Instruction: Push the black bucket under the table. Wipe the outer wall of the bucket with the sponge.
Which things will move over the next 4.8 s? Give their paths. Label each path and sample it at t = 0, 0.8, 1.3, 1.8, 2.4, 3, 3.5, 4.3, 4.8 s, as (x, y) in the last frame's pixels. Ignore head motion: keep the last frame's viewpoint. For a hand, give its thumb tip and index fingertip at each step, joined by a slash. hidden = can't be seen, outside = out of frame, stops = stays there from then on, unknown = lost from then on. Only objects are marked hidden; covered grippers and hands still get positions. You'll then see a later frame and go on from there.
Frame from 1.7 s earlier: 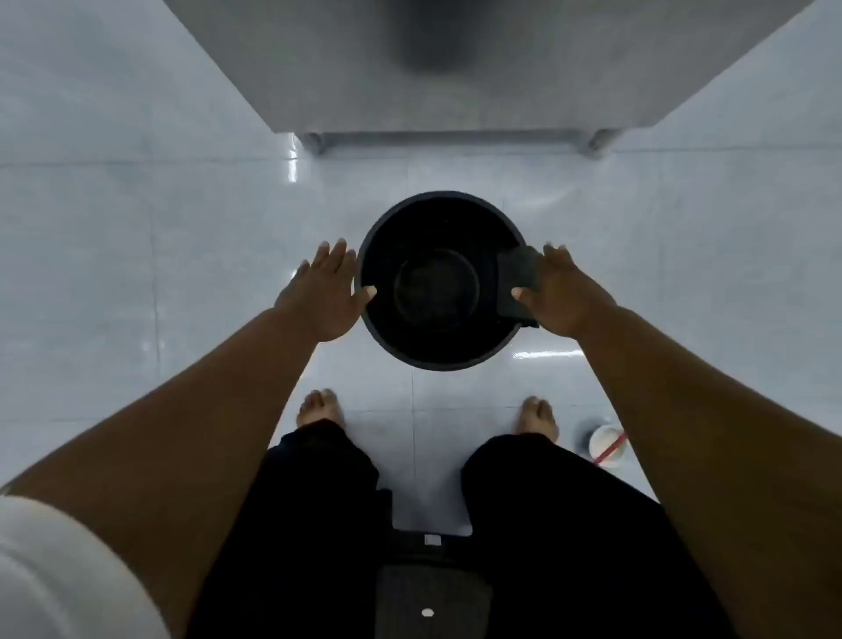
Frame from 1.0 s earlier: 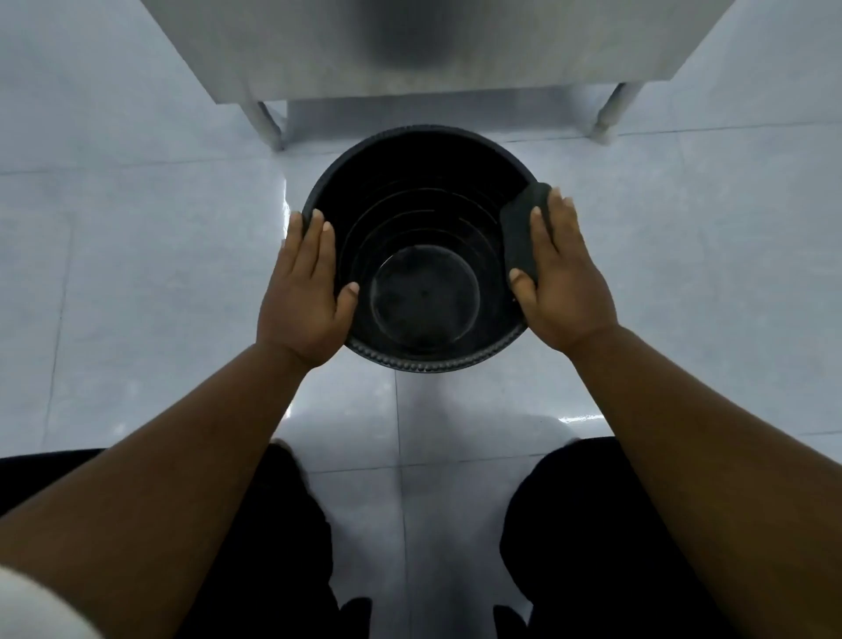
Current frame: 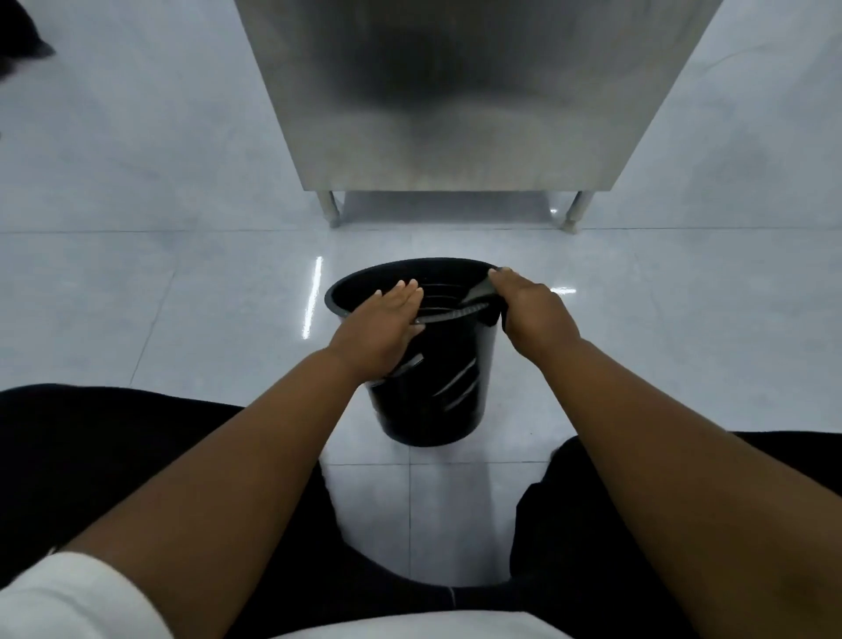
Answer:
black plastic bucket: (424, 348) (415, 396) (407, 391) (394, 394) (397, 396) (402, 393) (396, 400) (395, 400) (388, 401)
gray and green sponge cloth: (487, 292) (445, 332) (439, 368) (429, 377) (439, 371) (445, 374) (417, 400) (440, 384) (427, 377)
left hand: (419, 323)/(418, 284) (393, 318)/(392, 292) (399, 334)/(387, 296) (381, 340)/(363, 312) (386, 348)/(355, 314) (396, 339)/(368, 312) (371, 344)/(348, 325) (378, 347)/(351, 319) (398, 355)/(363, 321)
right hand: (515, 308)/(493, 266) (439, 380)/(438, 328) (427, 382)/(432, 364) (399, 393)/(409, 346) (422, 372)/(443, 332) (438, 373)/(452, 342) (374, 433)/(385, 374) (422, 391)/(444, 349) (407, 388)/(417, 351)

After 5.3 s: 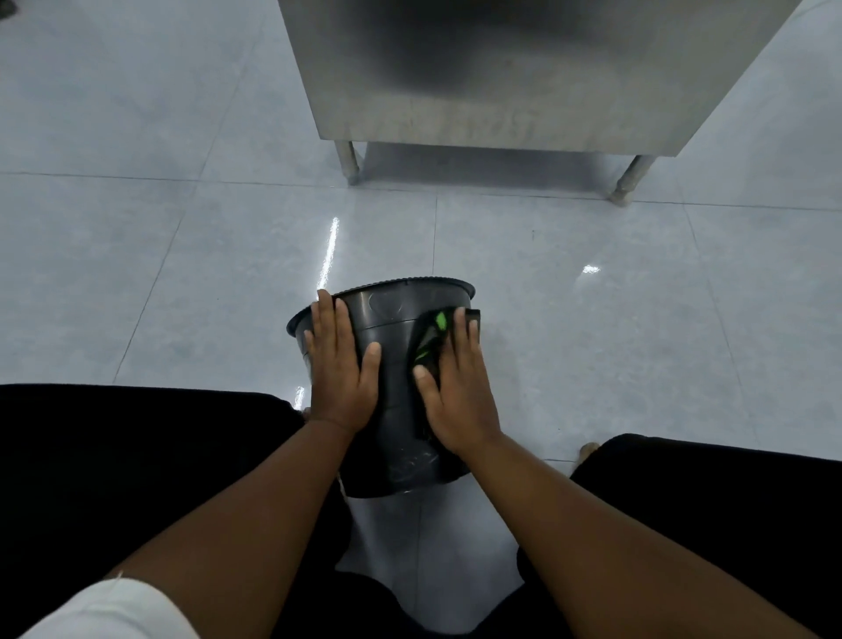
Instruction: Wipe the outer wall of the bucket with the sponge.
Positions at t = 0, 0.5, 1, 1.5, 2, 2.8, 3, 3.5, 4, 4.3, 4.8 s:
black plastic bucket: (396, 385) (406, 377) (427, 370) (422, 371) (415, 369) (412, 365) (413, 364) (427, 354) (414, 352) (410, 352) (417, 351)
gray and green sponge cloth: (443, 358) (449, 351) (464, 349) (467, 344) (481, 354) (465, 366) (443, 362) (478, 326) (486, 357) (437, 349) (480, 344)
left hand: (370, 341)/(338, 300) (383, 334)/(345, 293) (414, 325)/(383, 289) (399, 329)/(367, 294) (377, 329)/(345, 295) (384, 324)/(352, 291) (383, 323)/(351, 288) (376, 317)/(351, 289) (386, 310)/(354, 278) stops
right hand: (420, 365)/(446, 318) (422, 364)/(447, 310) (437, 359)/(456, 310) (442, 343)/(471, 300) (477, 345)/(498, 312) (440, 367)/(471, 321) (419, 373)/(436, 323) (454, 327)/(480, 289) (484, 349)/(495, 325) (404, 369)/(426, 314) (477, 334)/(502, 309)

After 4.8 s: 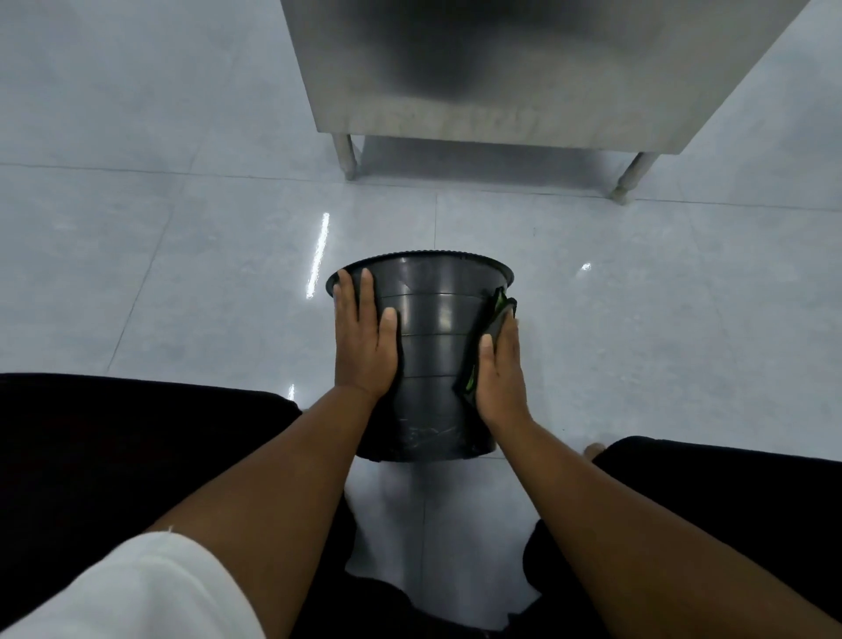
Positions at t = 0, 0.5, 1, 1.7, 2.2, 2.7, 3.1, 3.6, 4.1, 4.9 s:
black plastic bucket: (424, 353) (435, 363) (437, 359) (431, 359) (416, 357) (431, 353) (439, 355) (437, 373) (462, 363) (475, 358)
gray and green sponge cloth: (488, 345) (459, 358) (504, 353) (486, 335) (478, 353) (464, 314) (477, 315) (488, 337) (503, 359) (546, 369)
left hand: (387, 310)/(361, 274) (395, 312)/(361, 289) (416, 317)/(371, 284) (392, 317)/(357, 286) (407, 321)/(383, 280) (405, 321)/(385, 279) (422, 326)/(406, 283) (386, 350)/(358, 313) (434, 318)/(417, 280) (455, 320)/(441, 283)
right hand: (485, 335)/(509, 310) (431, 377)/(453, 324) (504, 343)/(524, 319) (477, 332)/(513, 300) (474, 349)/(498, 313) (438, 321)/(451, 274) (455, 309)/(468, 267) (479, 341)/(499, 300) (479, 370)/(491, 319) (544, 373)/(558, 331)

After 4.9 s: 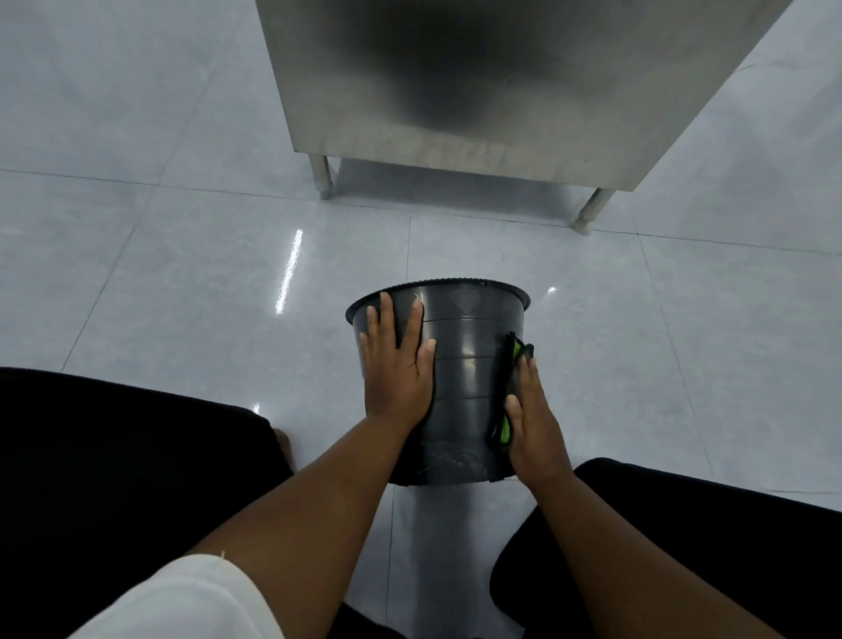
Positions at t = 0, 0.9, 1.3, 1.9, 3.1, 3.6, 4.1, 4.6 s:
black plastic bucket: (445, 378) (432, 373) (423, 374) (437, 366) (425, 365) (447, 367) (440, 367) (431, 369)
gray and green sponge cloth: (512, 389) (487, 355) (477, 371) (469, 326) (481, 360) (488, 345) (464, 330) (494, 351)
left hand: (425, 340)/(413, 303) (376, 334)/(365, 301) (411, 334)/(379, 294) (415, 335)/(389, 295) (390, 324)/(358, 290) (431, 309)/(382, 286) (415, 315)/(370, 290) (382, 315)/(347, 293)
right hand: (510, 392)/(523, 352) (479, 354)/(510, 323) (476, 368)/(499, 337) (446, 327)/(453, 288) (482, 350)/(500, 317) (465, 351)/(491, 308) (444, 336)/(440, 295) (496, 340)/(512, 318)

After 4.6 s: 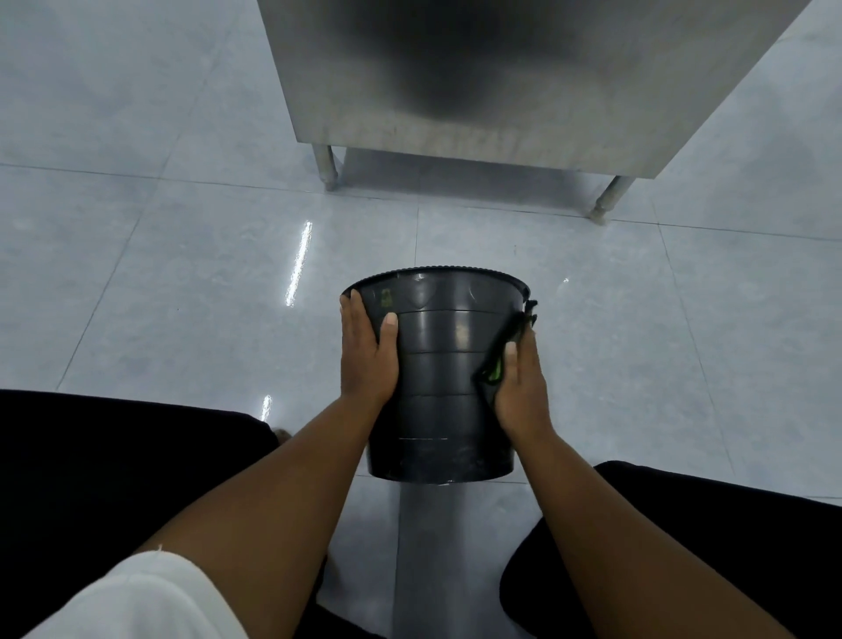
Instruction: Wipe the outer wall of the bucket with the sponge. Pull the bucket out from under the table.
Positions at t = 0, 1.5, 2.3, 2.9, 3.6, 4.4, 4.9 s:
black plastic bucket: (439, 372) (436, 361) (434, 356) (455, 363) (454, 321) (465, 318) (465, 315)
gray and green sponge cloth: (507, 353) (484, 314) (515, 321) (542, 325) (557, 339) (553, 314) (554, 308)
left hand: (388, 315)/(352, 291) (395, 295)/(357, 279) (398, 298)/(354, 272) (384, 249)/(387, 257) (378, 339)/(348, 294) (407, 322)/(371, 279) (404, 319)/(373, 274)
right hand: (509, 341)/(526, 317) (467, 318)/(500, 283) (529, 271)/(515, 283) (570, 275)/(575, 268) (588, 326)/(575, 311) (577, 269)/(568, 253) (550, 313)/(587, 274)

